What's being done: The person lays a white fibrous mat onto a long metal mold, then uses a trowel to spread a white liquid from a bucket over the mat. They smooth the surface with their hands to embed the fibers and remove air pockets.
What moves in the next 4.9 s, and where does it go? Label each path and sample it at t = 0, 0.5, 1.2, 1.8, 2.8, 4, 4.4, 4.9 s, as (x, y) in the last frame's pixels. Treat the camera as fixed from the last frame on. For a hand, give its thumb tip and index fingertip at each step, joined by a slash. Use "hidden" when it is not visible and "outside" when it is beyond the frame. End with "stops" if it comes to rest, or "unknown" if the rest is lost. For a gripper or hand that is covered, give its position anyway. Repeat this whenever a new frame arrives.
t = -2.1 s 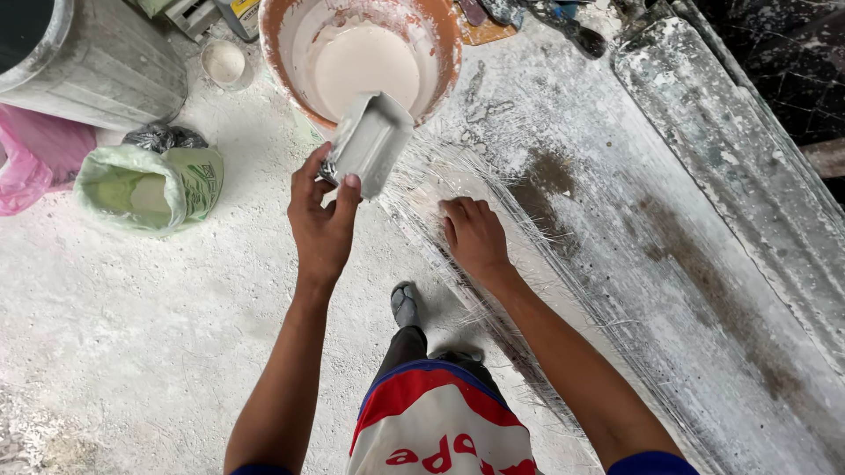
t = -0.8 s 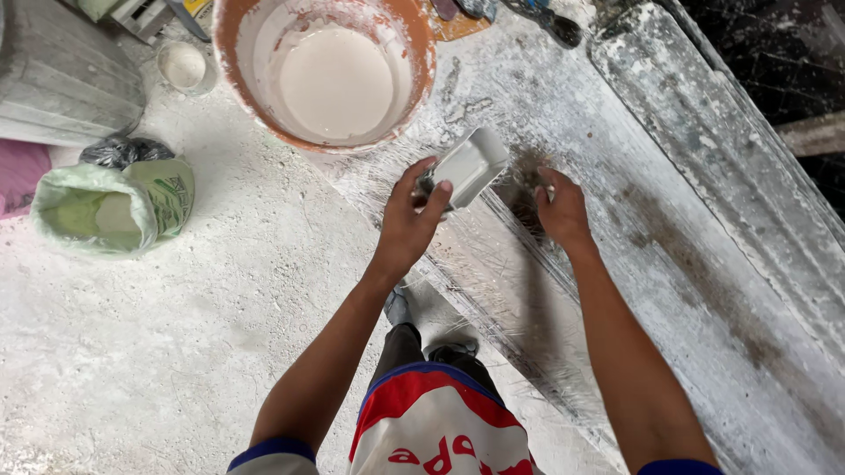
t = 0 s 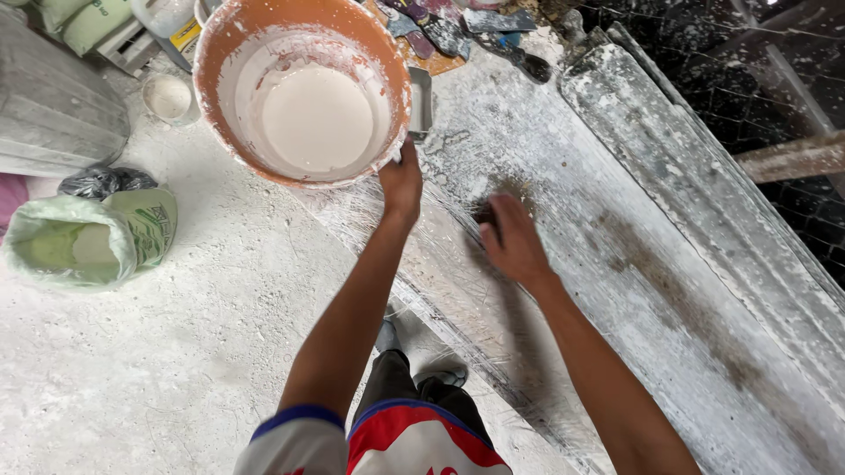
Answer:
left hand: (409, 139)/(397, 132) (330, 298)/(315, 280) (377, 272)/(355, 246) (383, 293)/(357, 264) outside/(480, 463) outside outside outside
right hand: (483, 225)/(492, 200) (415, 252)/(420, 206) (413, 244)/(419, 197) (442, 279)/(444, 229) (568, 411)/(560, 360) outside outside outside

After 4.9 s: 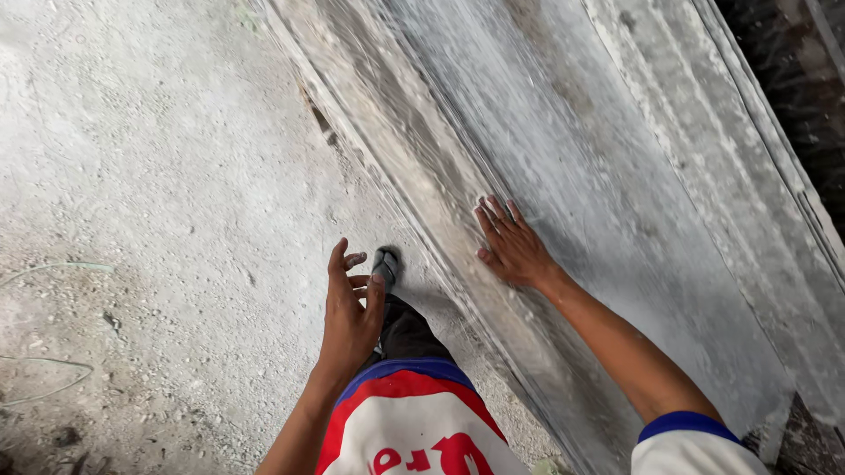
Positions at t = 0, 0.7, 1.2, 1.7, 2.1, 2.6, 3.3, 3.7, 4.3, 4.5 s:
left hand: (378, 278)/(344, 241) outside/(477, 469) outside outside outside outside outside outside outside outside
right hand: (478, 250)/(481, 206) (590, 426)/(590, 386) outside/(631, 456) outside outside outside outside outside/(629, 456) outside/(619, 449) (589, 465)/(601, 435)

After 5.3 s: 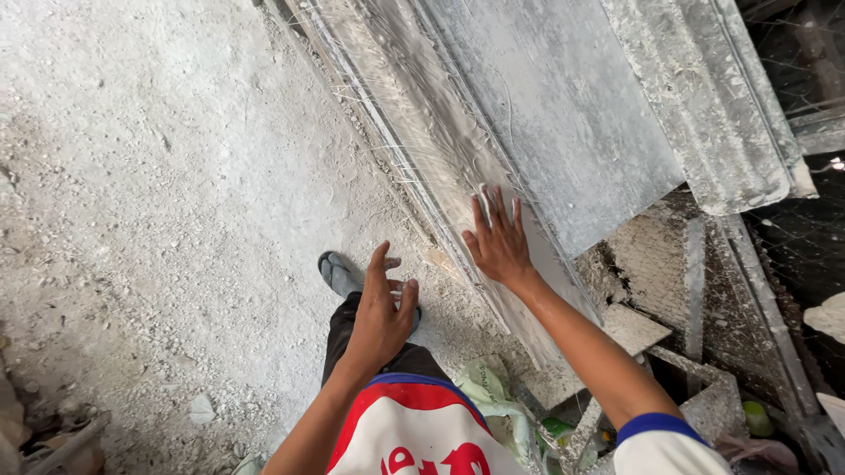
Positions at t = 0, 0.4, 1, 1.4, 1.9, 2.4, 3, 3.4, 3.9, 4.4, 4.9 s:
left hand: (413, 282)/(382, 242) (415, 277)/(385, 238) (416, 269)/(385, 231) (411, 258)/(380, 220) (399, 234)/(368, 195) (379, 206)/(343, 166) (351, 154)/(315, 114) (319, 86)/(284, 47) (289, 22)/outside (275, 3)/outside outside
right hand: (464, 232)/(475, 195) (453, 236)/(457, 196) (436, 209)/(443, 165) (425, 195)/(431, 149) (415, 166)/(423, 124) (412, 144)/(420, 103) (384, 114)/(388, 71) (364, 100)/(371, 57) (330, 25)/outside outside outside

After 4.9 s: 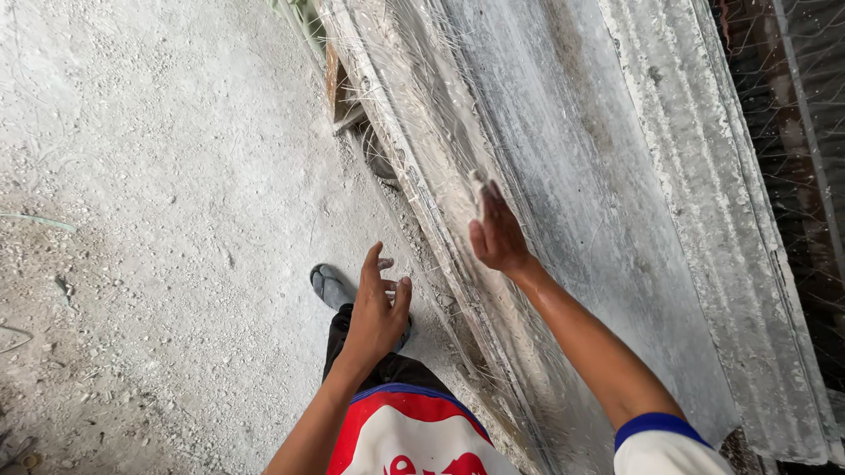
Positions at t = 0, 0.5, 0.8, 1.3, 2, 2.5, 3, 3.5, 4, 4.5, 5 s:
left hand: (406, 280)/(377, 244) (400, 257)/(369, 223) (390, 244)/(359, 210) (369, 215)/(339, 181) (344, 160)/(312, 124) (358, 121)/(327, 75) (343, 86)/(308, 41) (345, 69)/(316, 24) (332, 54)/(306, 13) outside outside
right hand: (471, 220)/(475, 185) (435, 167)/(448, 132) (415, 143)/(418, 108) (441, 160)/(458, 125) (401, 66)/(413, 23) (402, 98)/(427, 64) outside (410, 118)/(434, 83) outside outside outside

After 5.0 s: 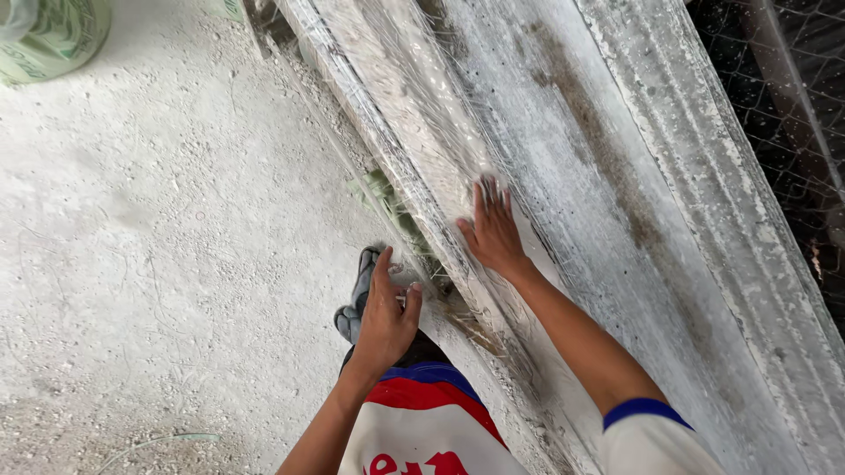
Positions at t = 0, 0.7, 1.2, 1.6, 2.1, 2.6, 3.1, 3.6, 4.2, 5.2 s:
left hand: (416, 286)/(384, 249) (386, 250)/(354, 213) (418, 236)/(392, 194) (441, 234)/(418, 189) (455, 238)/(436, 193) (372, 206)/(357, 176) (356, 237)/(331, 208) (345, 241)/(313, 214) (374, 238)/(361, 213) (347, 251)/(323, 226)
right hand: (459, 219)/(479, 181) (435, 150)/(442, 102) (512, 267)/(510, 256) (514, 265)/(511, 252) (521, 260)/(521, 252) (406, 204)/(406, 190) (414, 186)/(417, 147) (392, 130)/(396, 85) (424, 162)/(419, 150) (391, 148)/(389, 104)

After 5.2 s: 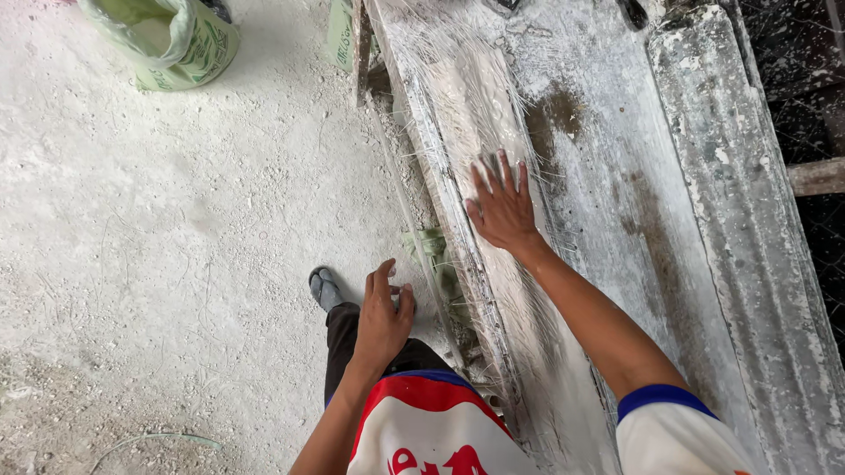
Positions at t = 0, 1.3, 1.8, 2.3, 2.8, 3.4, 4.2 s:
left hand: (407, 287)/(391, 259) (415, 178)/(407, 147) (414, 172)/(406, 144) stops
right hand: (466, 199)/(475, 160) (446, 145)/(456, 106) (442, 119)/(447, 84) (476, 83)/(475, 63) (479, 73)/(485, 63) (471, 113)/(482, 75) (488, 187)/(500, 153)

